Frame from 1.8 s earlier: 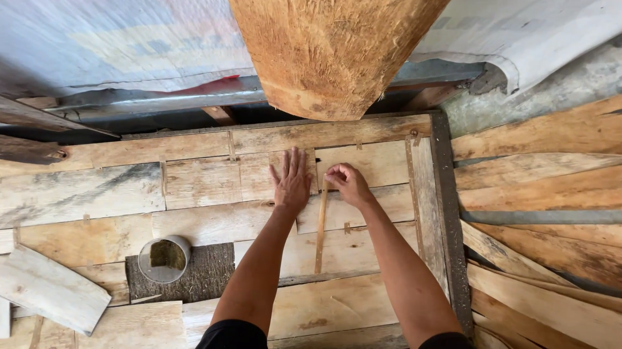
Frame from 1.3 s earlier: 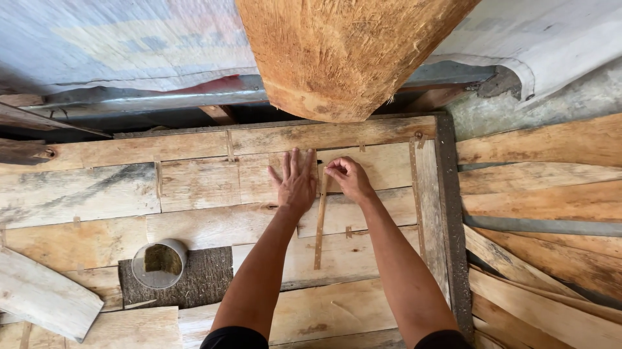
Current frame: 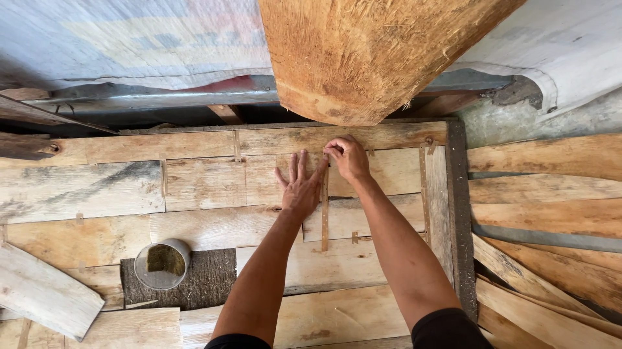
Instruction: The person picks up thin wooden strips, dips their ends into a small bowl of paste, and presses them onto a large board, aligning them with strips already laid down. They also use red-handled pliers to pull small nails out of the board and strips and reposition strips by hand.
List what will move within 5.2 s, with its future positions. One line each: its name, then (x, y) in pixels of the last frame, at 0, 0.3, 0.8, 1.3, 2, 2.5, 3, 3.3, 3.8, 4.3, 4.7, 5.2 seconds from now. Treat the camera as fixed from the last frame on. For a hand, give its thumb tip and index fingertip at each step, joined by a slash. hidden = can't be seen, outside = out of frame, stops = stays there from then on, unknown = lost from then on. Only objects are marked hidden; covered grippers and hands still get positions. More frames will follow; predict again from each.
left hand: (319, 178)/(327, 158) (319, 179)/(326, 158) (319, 180)/(327, 159) (319, 178)/(326, 159) (320, 179)/(316, 158) (317, 180)/(316, 157) (318, 181)/(316, 157) (317, 181)/(317, 157) (312, 183)/(315, 159) (336, 248)/(320, 248) (336, 245)/(326, 245) (319, 246)/(314, 241)
right hand: (326, 150)/(328, 149) (326, 150)/(327, 148) (323, 150)/(328, 148) (324, 145)/(334, 144) (324, 158)/(340, 162) (325, 170)/(338, 164) (324, 186)/(339, 173) (324, 200)/(334, 177) (326, 205)/(337, 184) (326, 204)/(335, 186) (328, 197)/(335, 185) (331, 253)/(337, 229)

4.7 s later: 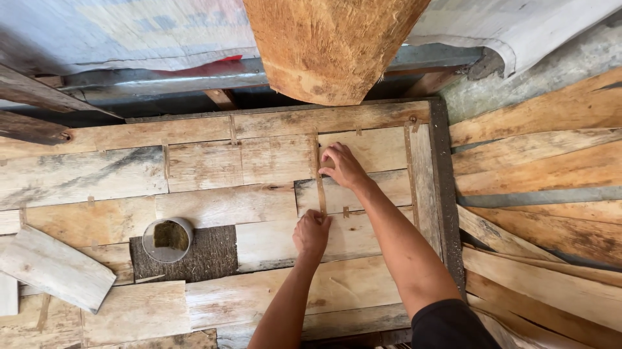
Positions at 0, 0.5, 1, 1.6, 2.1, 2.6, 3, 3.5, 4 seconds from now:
long brown paper tape strip: (320, 181) (321, 181) (319, 175) (317, 156) stops
short brown paper tape piece: hidden hidden hidden hidden hidden hidden hidden (290, 153) (280, 166)
left hand: (330, 218)/(321, 218) (314, 220)/(309, 215) (324, 200)/(325, 207) (339, 203)/(335, 208) (304, 181)/(303, 178) (297, 164)/(300, 164) (297, 163)/(300, 164) (293, 163)/(293, 151) (274, 175)/(280, 176)
right hand: (320, 173)/(326, 160) (325, 223)/(329, 201) (327, 219)/(332, 209) (316, 181)/(331, 175) (323, 158)/(328, 148) (309, 157)/(318, 133) (310, 148)/(314, 125) (324, 151)/(321, 126) (293, 210)/(293, 189)

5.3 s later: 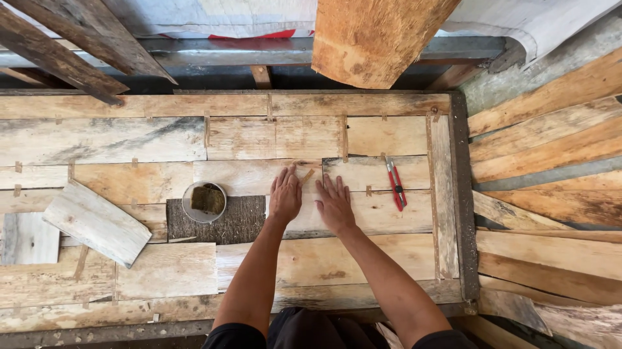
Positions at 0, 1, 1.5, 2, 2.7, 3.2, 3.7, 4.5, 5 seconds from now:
short brown paper tape piece: (304, 179) (260, 185) stops
left hand: (300, 183)/(297, 180) (294, 234)/(283, 210) (303, 211)/(298, 185) (305, 206)/(302, 182) (305, 208)/(302, 181) (305, 207)/(302, 181) (306, 208)/(303, 181) (305, 208)/(288, 177) (305, 210)/(290, 181)
right hand: (316, 202)/(317, 181) (313, 225)/(317, 203) (313, 223)/(316, 201) (308, 207)/(316, 184) (318, 182)/(323, 178) (326, 183)/(326, 174) (314, 206)/(320, 187) (316, 206)/(321, 185) (315, 194)/(324, 180)

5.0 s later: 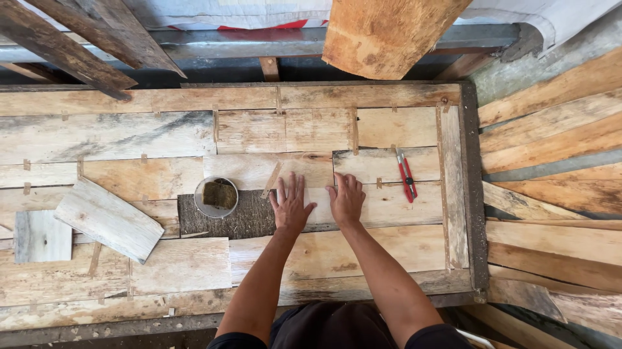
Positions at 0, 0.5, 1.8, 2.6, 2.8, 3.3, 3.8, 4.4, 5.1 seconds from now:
red utility knife: (405, 176) (405, 176) (405, 176) (405, 176) (405, 176) (405, 176) (405, 176) (400, 177) (314, 176)
left hand: (316, 204)/(300, 175) (317, 204)/(297, 174) (311, 207)/(289, 174) (311, 206)/(294, 174) (311, 206)/(293, 175) (309, 204)/(293, 176) (302, 199)/(299, 175) (303, 201)/(293, 175) (290, 208)/(271, 177)
right hand: (327, 189)/(336, 174) (328, 186)/(334, 186) (283, 166)/(279, 153) (251, 176)/(252, 152) (252, 177)/(252, 154) (264, 170)/(257, 154) (314, 157)/(311, 144) (396, 187)/(409, 171) (313, 182)/(315, 176)

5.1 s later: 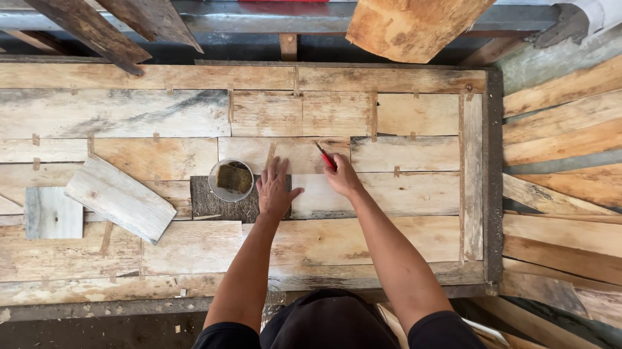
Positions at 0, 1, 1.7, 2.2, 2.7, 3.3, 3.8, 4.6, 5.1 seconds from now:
red utility knife: (328, 159) (355, 151) (319, 167) (357, 161) (325, 179) (313, 178) stops
left hand: (302, 191)/(284, 158) (303, 191)/(290, 158) (304, 190)/(289, 158) (304, 190)/(298, 160) (304, 191)/(302, 164) stops
right hand: (326, 165)/(328, 159) (351, 159)/(352, 148) (325, 173)/(317, 161) (361, 166)/(360, 150) (333, 187)/(322, 173) (321, 183)/(309, 173) (319, 182)/(308, 173) (317, 181)/(304, 172) (323, 179)/(307, 173)

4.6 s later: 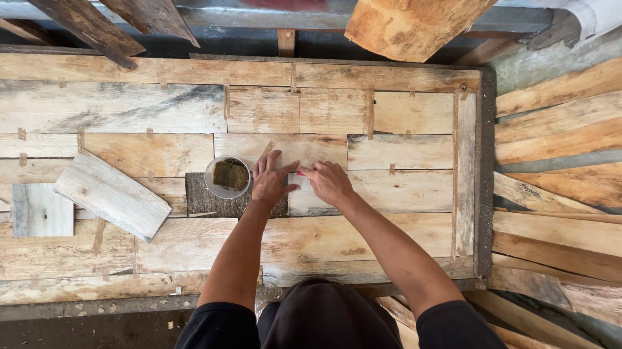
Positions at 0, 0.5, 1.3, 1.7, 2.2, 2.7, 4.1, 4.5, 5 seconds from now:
red utility knife: (304, 174) (306, 172) (314, 173) (318, 173) (326, 175) (338, 177) (355, 176) (360, 175) (367, 177)
left hand: (298, 191)/(298, 163) (298, 191)/(298, 163) (297, 189)/(299, 164) (296, 189)/(300, 164) (295, 190)/(305, 167) (291, 186)/(312, 169) (304, 190)/(323, 170) stops
right hand: (312, 178)/(299, 169) (318, 176)/(302, 170) (322, 176)/(311, 168) (327, 176)/(316, 168) (337, 176)/(323, 170) (350, 179)/(336, 171) (366, 179)/(351, 174) (370, 179)/(357, 171) (376, 185)/(366, 168)

